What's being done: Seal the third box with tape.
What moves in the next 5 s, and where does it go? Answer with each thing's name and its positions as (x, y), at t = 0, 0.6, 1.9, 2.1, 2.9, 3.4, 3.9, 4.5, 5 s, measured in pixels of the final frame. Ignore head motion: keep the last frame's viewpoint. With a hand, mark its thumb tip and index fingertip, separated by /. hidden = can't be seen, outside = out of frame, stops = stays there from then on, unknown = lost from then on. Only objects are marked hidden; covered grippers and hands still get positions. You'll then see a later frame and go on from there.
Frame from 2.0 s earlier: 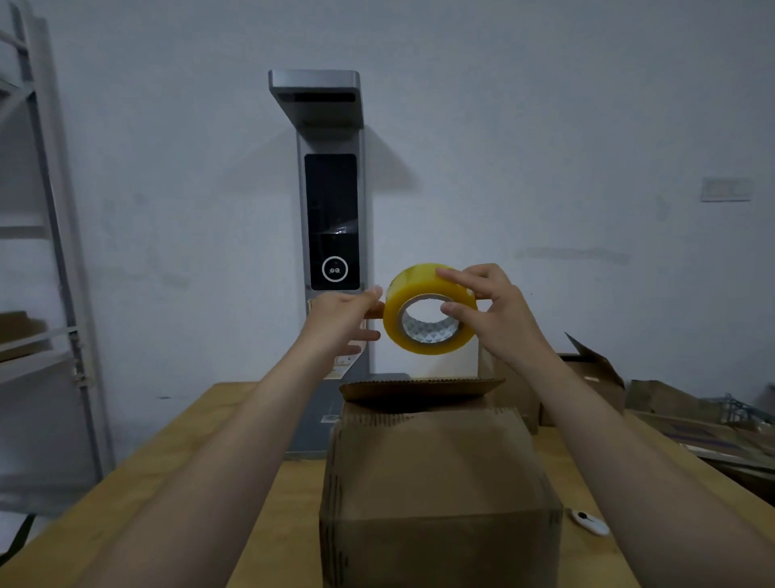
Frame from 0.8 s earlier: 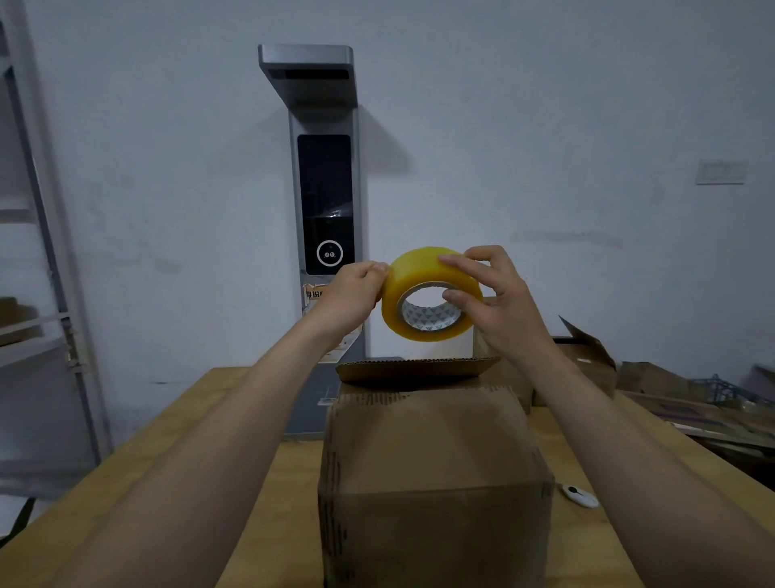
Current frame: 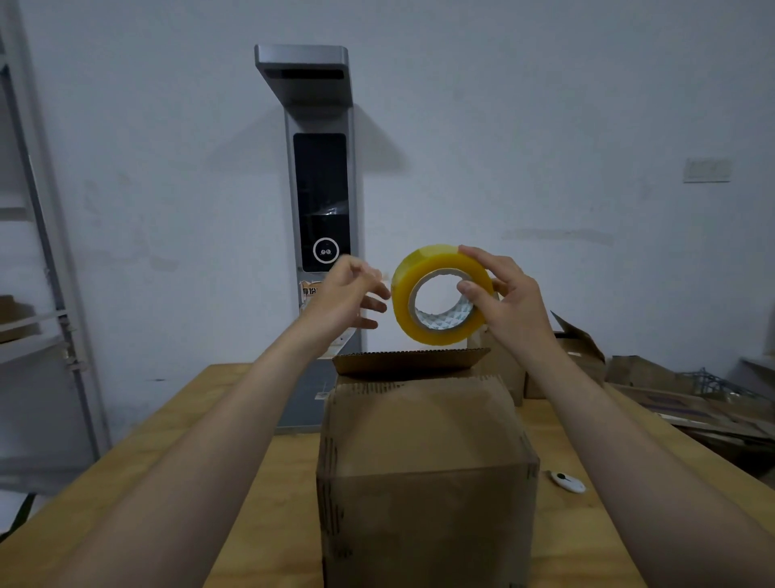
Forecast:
yellowish roll of packing tape: (442, 295) (437, 302) (429, 295) (430, 295) (431, 349) (443, 365) (446, 360) (454, 365) (435, 367)
large brown cardboard box: (426, 472) (426, 472) (426, 472) (426, 472) (430, 487) (431, 493) stops
left hand: (376, 274)/(381, 280) (393, 275)/(404, 263) (382, 269)/(383, 289) (387, 286)/(378, 301) (388, 352)/(385, 354) (396, 368)/(399, 378) (388, 360)/(391, 377) (365, 351)/(373, 366) (322, 361)/(329, 377)
right hand: (461, 279)/(463, 246) (456, 277)/(458, 251) (424, 287)/(438, 244) (422, 291)/(428, 247) (421, 329)/(421, 305) (435, 351)/(436, 309) (459, 361)/(452, 309) (471, 361)/(449, 314) (453, 360)/(427, 322)

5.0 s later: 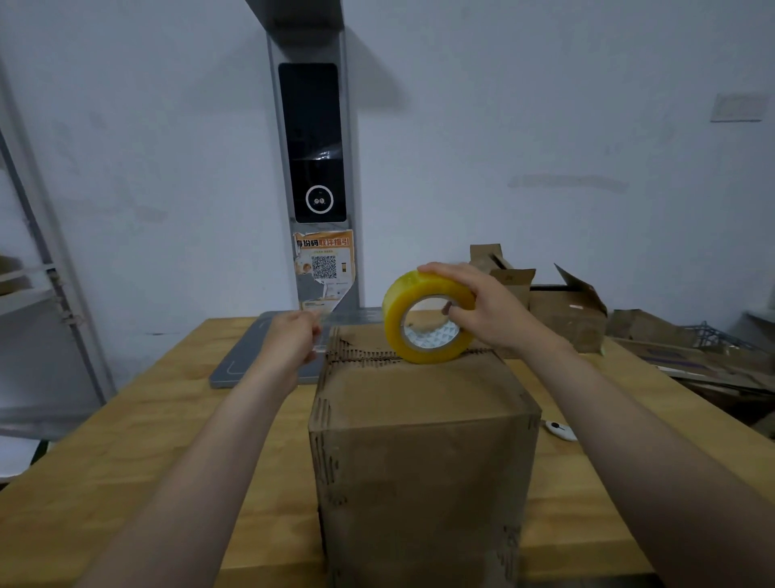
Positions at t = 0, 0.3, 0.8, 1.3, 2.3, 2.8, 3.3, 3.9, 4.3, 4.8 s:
yellowish roll of packing tape: (430, 316) (429, 319) (404, 325) (397, 327) (390, 332) (395, 333) (391, 325) (349, 326) (368, 325) (420, 320)
large brown cardboard box: (423, 443) (429, 447) (420, 449) (407, 450) (390, 467) (408, 467) (426, 456) (398, 457) (401, 453) (405, 452)
left hand: (311, 311)/(318, 327) (285, 324)/(291, 345) (278, 366)/(284, 387) (295, 388)/(306, 411) (299, 400)/(302, 395) (354, 376)/(335, 333) (386, 377)/(361, 343) (357, 375)/(341, 352) (366, 373)/(346, 347) (365, 375)/(328, 344)
right hand: (450, 309)/(422, 269) (441, 301)/(408, 272) (412, 301)/(368, 282) (400, 302)/(355, 294) (404, 310)/(355, 298) (406, 309)/(359, 298) (408, 322)/(387, 273) (365, 323)/(361, 270) (385, 325)/(379, 276) (434, 311)/(398, 274)

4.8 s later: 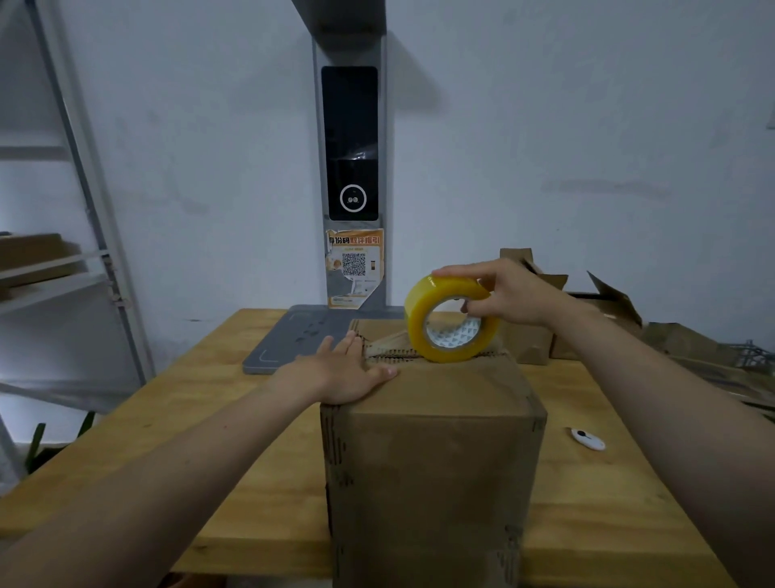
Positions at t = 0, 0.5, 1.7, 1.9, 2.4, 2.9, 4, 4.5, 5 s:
yellowish roll of packing tape: (452, 318) (448, 318) (360, 323) (358, 324) (428, 323) (419, 324) (497, 352) (500, 372) (500, 371)
large brown cardboard box: (431, 444) (436, 440) (351, 462) (350, 464) (348, 464) (354, 456) stops
left hand: (395, 367)/(359, 337) (439, 367)/(394, 331) (355, 376)/(330, 337) (354, 375)/(332, 339) (353, 373)/(321, 342) (423, 371)/(381, 336) (414, 369)/(365, 334) (448, 380)/(407, 337) (464, 385)/(440, 338)
right hand: (465, 310)/(432, 271) (455, 307)/(430, 268) (372, 310)/(352, 270) (371, 311)/(347, 272) (434, 308)/(405, 271) (424, 305)/(416, 268) (491, 337)/(460, 311) (495, 359)/(469, 330) (503, 367)/(470, 333)

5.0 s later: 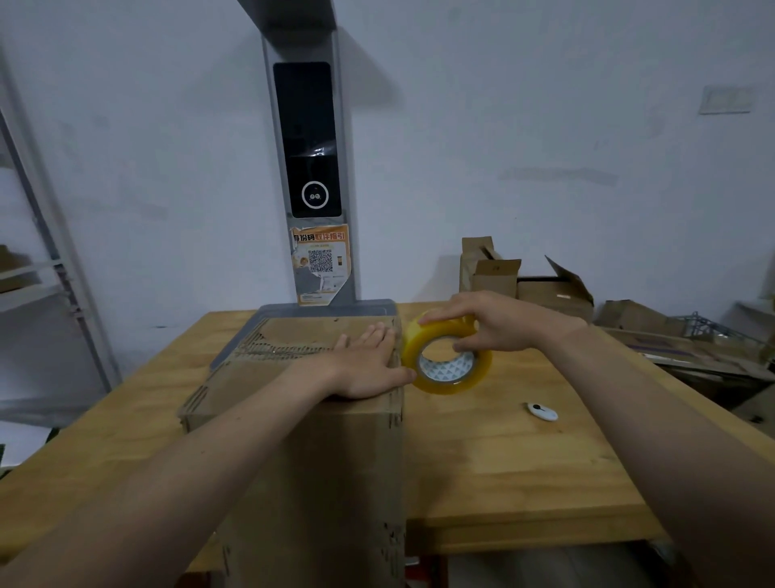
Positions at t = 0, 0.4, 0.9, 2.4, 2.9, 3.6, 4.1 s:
yellowish roll of packing tape: (447, 352) (459, 378) (437, 391) (455, 517) outside outside (521, 542)
large brown cardboard box: (308, 445) (308, 450) (300, 454) (311, 503) (328, 540) outside (401, 497)
left hand: (414, 367)/(393, 324) (413, 368)/(389, 326) (342, 363)/(308, 340) (366, 522)/(345, 443) outside/(354, 511) outside (381, 449)/(393, 411)
right hand: (450, 347)/(418, 317) (460, 370)/(426, 346) (444, 381)/(400, 361) (376, 396)/(385, 363) (406, 469)/(421, 403) (475, 557)/(491, 472) (513, 409)/(498, 391)

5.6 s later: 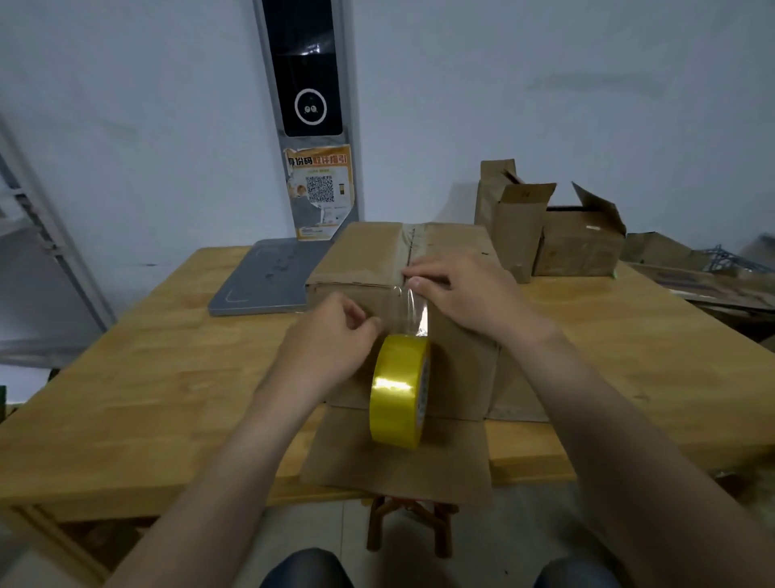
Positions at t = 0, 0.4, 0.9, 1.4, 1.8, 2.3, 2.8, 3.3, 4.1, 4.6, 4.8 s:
yellowish roll of packing tape: (401, 390) (398, 385) (392, 380) (389, 407) (385, 403) (393, 392) (399, 397) (404, 395) (412, 398) (403, 401) (400, 402)
small white box cutter: (541, 325) (541, 325) (541, 325) (541, 325) (541, 325) (524, 323) (506, 321) (512, 328) (523, 341) (524, 276) (478, 256)
left hand: (380, 314)/(367, 317) (411, 334)/(387, 327) (410, 322)/(399, 333) (406, 357)/(391, 356) (398, 353)/(393, 356) (413, 354)/(385, 329) (412, 353)/(384, 304) (411, 351)/(385, 304) (419, 349)/(387, 304) (421, 349)/(402, 341) (415, 351)/(403, 344)
right hand: (411, 276)/(403, 267) (406, 280)/(401, 267) (398, 303)/(400, 259) (391, 320)/(399, 259) (393, 331)/(404, 257) (507, 268)/(502, 240) (556, 340)/(541, 331) (543, 325)/(525, 314) (567, 347)/(570, 338) (564, 279)/(552, 274) (511, 259)/(500, 256)

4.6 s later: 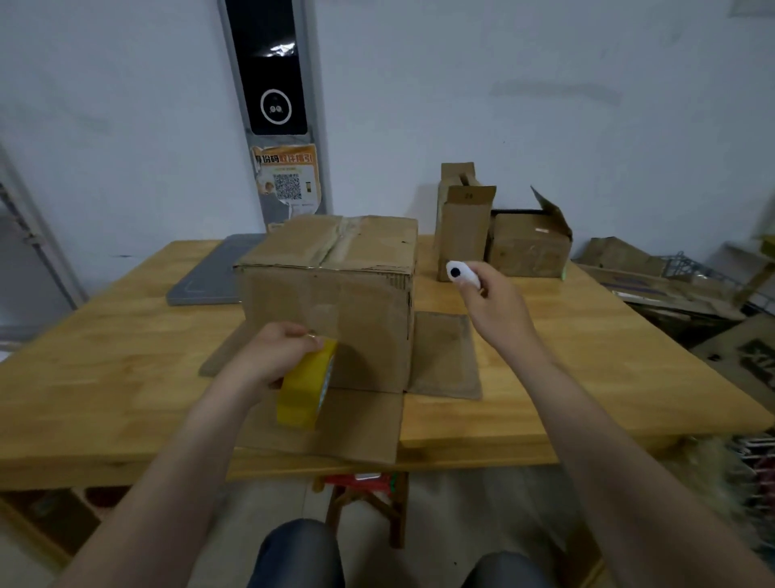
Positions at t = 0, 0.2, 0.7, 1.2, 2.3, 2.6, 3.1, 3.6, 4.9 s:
yellowish roll of packing tape: (306, 383) (305, 384) (307, 387) (313, 388) (311, 394) (311, 391) (302, 390) (254, 372) (288, 317)
small white box cutter: (463, 274) (392, 252) (322, 317) (333, 325) (448, 364) (452, 369) (436, 355) hidden hidden
left hand: (327, 336)/(317, 328) (321, 337)/(317, 332) (318, 341)/(322, 335) (324, 345)/(325, 338) (329, 343)/(326, 337) (330, 339)/(327, 336) (320, 342)/(320, 335) (276, 336)/(276, 322) (289, 285)/(287, 260)
right hand: (459, 274)/(450, 269) (389, 252)/(385, 249) (314, 320)/(328, 316) (331, 330)/(348, 323) (442, 367)/(440, 361) (454, 363)/(457, 350) (423, 320)/(422, 272) (309, 255)/(325, 245) (288, 305)/(335, 341)

